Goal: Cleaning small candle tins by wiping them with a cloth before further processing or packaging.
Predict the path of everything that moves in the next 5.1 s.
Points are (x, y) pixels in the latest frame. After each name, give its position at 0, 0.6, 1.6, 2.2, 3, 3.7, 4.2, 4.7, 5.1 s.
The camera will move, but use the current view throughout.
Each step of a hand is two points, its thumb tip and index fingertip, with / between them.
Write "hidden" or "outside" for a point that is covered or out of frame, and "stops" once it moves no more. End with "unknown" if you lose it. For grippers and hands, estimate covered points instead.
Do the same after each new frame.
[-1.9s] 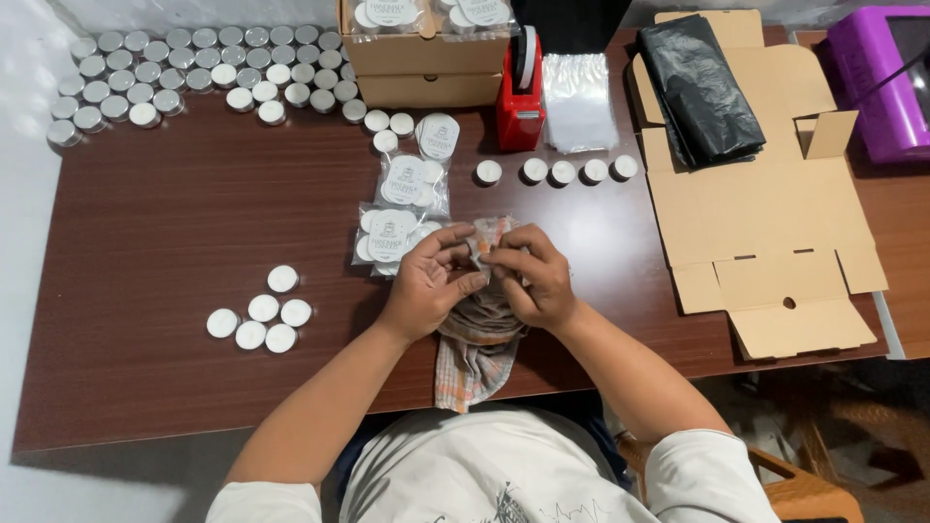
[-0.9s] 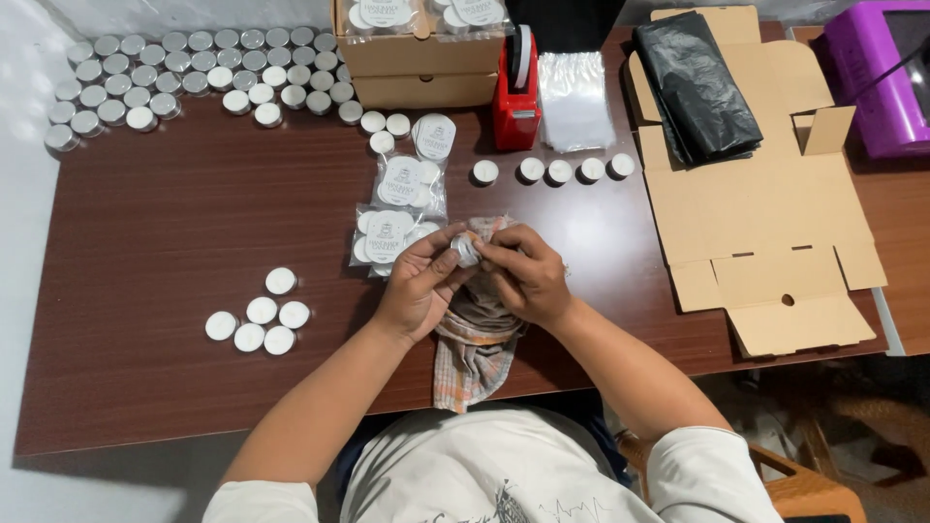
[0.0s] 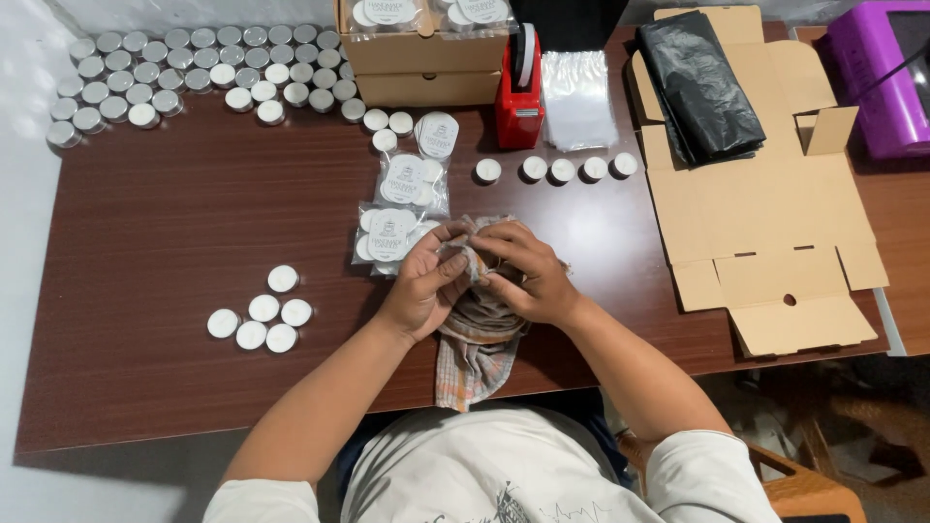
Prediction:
tealight candle tin: (462, 257) hidden hidden hidden hidden hidden (494, 274) (483, 262) (472, 256)
left hand: (463, 254)/(464, 227) (475, 267)/(472, 237) (482, 274)/(485, 248) (482, 279)/(487, 250) (481, 276)/(482, 251) (497, 293)/(488, 247) (498, 288)/(485, 238) (481, 269)/(471, 222) (472, 258)/(474, 228)
right hand: (482, 270)/(471, 234) (476, 275)/(470, 256) (485, 270)/(478, 260) (488, 281)/(476, 266) (477, 301)/(470, 268) (491, 264)/(479, 262) (499, 249)/(480, 246) (503, 249)/(487, 220) (464, 296)/(462, 236)

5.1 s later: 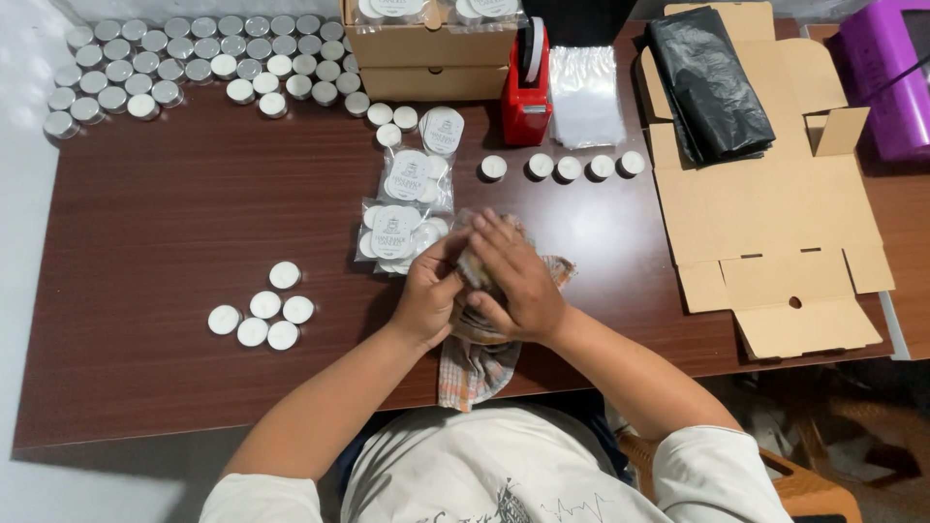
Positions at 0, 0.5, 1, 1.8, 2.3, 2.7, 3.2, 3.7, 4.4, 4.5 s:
plaid cloth: (482, 327) (481, 325) (481, 328) (482, 323) (487, 311) (498, 305) (495, 305) (483, 308) stops
tealight candle tin: (478, 255) (463, 246) (468, 249) (475, 254) (523, 232) (631, 192) stops
tealight candle tin: (285, 275) (285, 275) (285, 275) (285, 275) (285, 275) (285, 275) (285, 275) (285, 275) (324, 245) (387, 254)
left hand: (476, 256)/(479, 226) (458, 245)/(464, 218) (471, 247)/(480, 236) (468, 247)/(477, 225) (485, 256)/(481, 253) (500, 278)/(493, 274) (496, 272)/(487, 266) (419, 283)/(419, 258) (341, 257)/(328, 220) (406, 267)/(393, 230)
right hand: (469, 295)/(467, 234) (464, 302)/(470, 229) (462, 307)/(462, 243) (504, 276)/(495, 235) (511, 246)/(515, 211) (620, 203)/(644, 185) (564, 202)/(578, 183) (500, 260)/(493, 263) (511, 239)/(506, 255) (531, 227)/(515, 247)

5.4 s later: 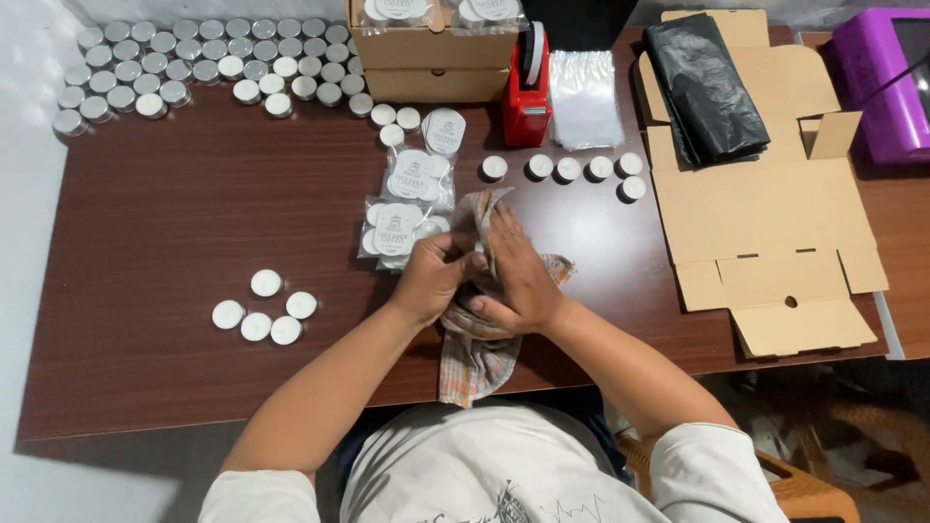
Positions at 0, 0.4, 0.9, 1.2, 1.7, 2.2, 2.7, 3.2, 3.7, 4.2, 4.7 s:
plaid cloth: (482, 320) (481, 311) (481, 318) (484, 318) (496, 303) (486, 325) stops
tealight candle tin: (453, 257) (478, 260) (483, 271) (487, 277) (473, 260) (481, 258) (475, 252) (478, 265) (477, 269) (470, 245) (458, 237)
left hand: (493, 253)/(488, 246) (489, 260)/(484, 249) (482, 262)/(481, 264) (498, 273)/(495, 271) (458, 258)/(484, 243) (485, 260)/(487, 238) (480, 254)/(481, 231) (484, 283)/(479, 239) (491, 284)/(481, 248) (484, 255)/(475, 225) (473, 248)/(461, 216)
right hand: (474, 304)/(485, 222) (480, 329)/(483, 239) (484, 287)/(480, 257) (504, 268)/(483, 257) (589, 216)/(565, 227) (511, 246)/(490, 239) (505, 251)/(481, 232) (511, 261)/(487, 260) (503, 272)/(480, 274) (497, 257)/(480, 237) (498, 258)/(475, 238)

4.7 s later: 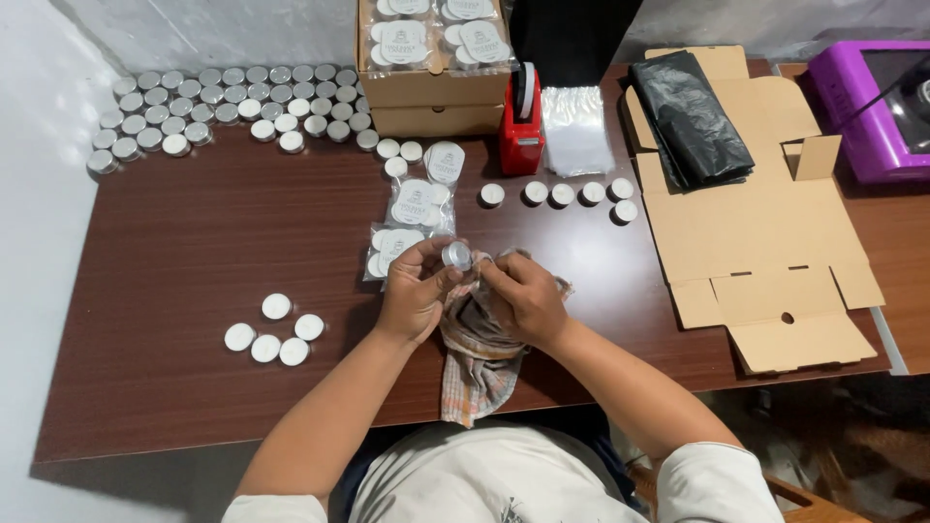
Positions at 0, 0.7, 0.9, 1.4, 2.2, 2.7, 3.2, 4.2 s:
tealight candle tin: (456, 257) (464, 258) (466, 263) (465, 261) (473, 278) (479, 280) (475, 276) (467, 266)
left hand: (472, 268)/(460, 239) (470, 265)/(466, 238) (477, 272)/(474, 244) (475, 273)/(474, 247) (482, 288)/(479, 254) (487, 302)/(482, 254) (486, 298)/(481, 246) (480, 279)/(469, 247)
right hand: (495, 277)/(473, 259) (492, 283)/(468, 272) (499, 272)/(476, 264) (498, 277)/(476, 265) (497, 286)/(474, 281) (499, 281)/(478, 275) (506, 270)/(484, 263) (489, 285)/(479, 267)

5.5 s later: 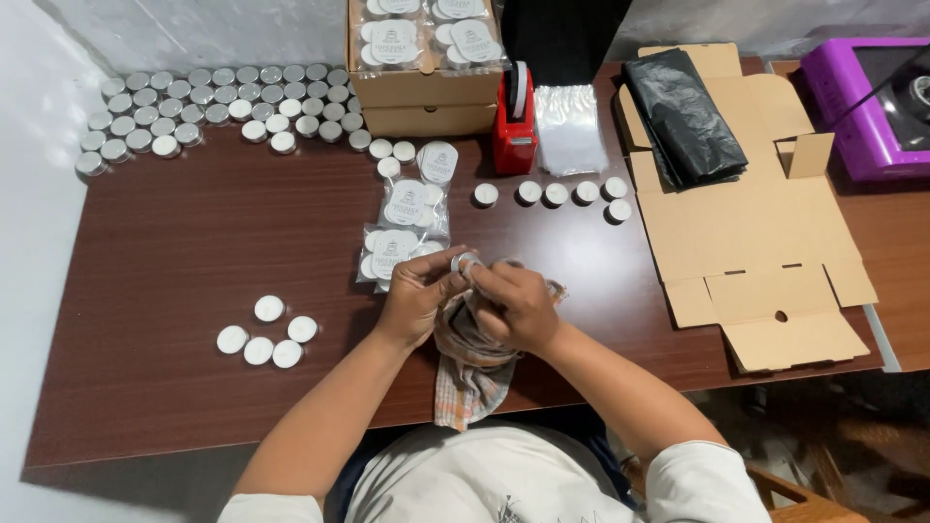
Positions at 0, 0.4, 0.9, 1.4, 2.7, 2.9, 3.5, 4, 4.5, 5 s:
plaid cloth: (475, 346) (475, 346) (476, 348) (477, 348) (476, 354) (475, 354) (476, 354) (477, 341) (483, 342) (496, 333)
tealight candle tin: (462, 264) (450, 265) (437, 274) (450, 280) (451, 280) (454, 278) (455, 279) (426, 271) (527, 241) (596, 220)
left hand: (471, 273)/(466, 243) (437, 241)/(468, 248) (421, 246)/(453, 265) (437, 255)/(466, 275) (431, 253)/(459, 267) (436, 254)/(457, 276) (437, 253)/(460, 275) (400, 250)/(430, 261) (479, 274)/(478, 283) (511, 307)/(499, 290)
right hand: (481, 298)/(467, 272) (474, 288)/(460, 264) (468, 311)/(451, 290) (463, 313)/(447, 296) (464, 303)/(447, 293) (471, 289)/(456, 266) (465, 301)/(451, 282) (467, 325)/(470, 308) (473, 301)/(472, 279) (602, 229)/(596, 216)

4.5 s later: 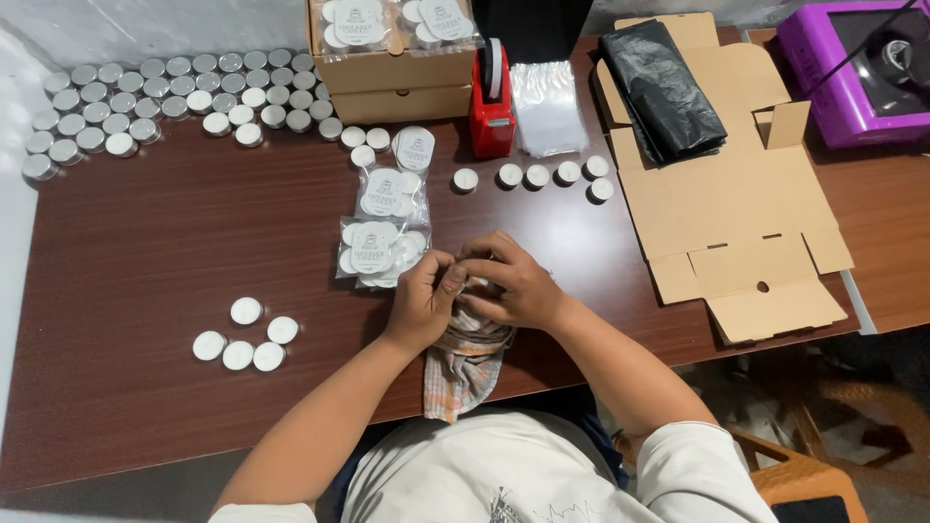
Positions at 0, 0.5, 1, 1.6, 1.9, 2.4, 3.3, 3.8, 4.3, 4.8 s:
tealight candle tin: (508, 227) (577, 201) stops
tealight candle tin: (246, 311) (246, 311) (246, 311) (246, 311) (247, 309) (393, 265) (422, 256) (437, 251) (437, 258) hidden
left hand: (460, 264)/(460, 273) (495, 296)/(482, 279) (472, 268)/(472, 267) (266, 306)/(250, 280) (258, 319)/(250, 293) (402, 279)/(397, 237) (453, 277)/(445, 243) (446, 255)/(445, 229) (437, 254)/(443, 230) (453, 269)/(447, 242)
right hand: (456, 292)/(453, 270) (583, 210)/(576, 197) (492, 265)/(487, 226) (481, 255)/(472, 269) (479, 247)/(469, 248) (489, 260)/(503, 271) (466, 285)/(445, 276) (451, 295)/(441, 252) (455, 288)/(449, 241) (449, 307)/(440, 268)

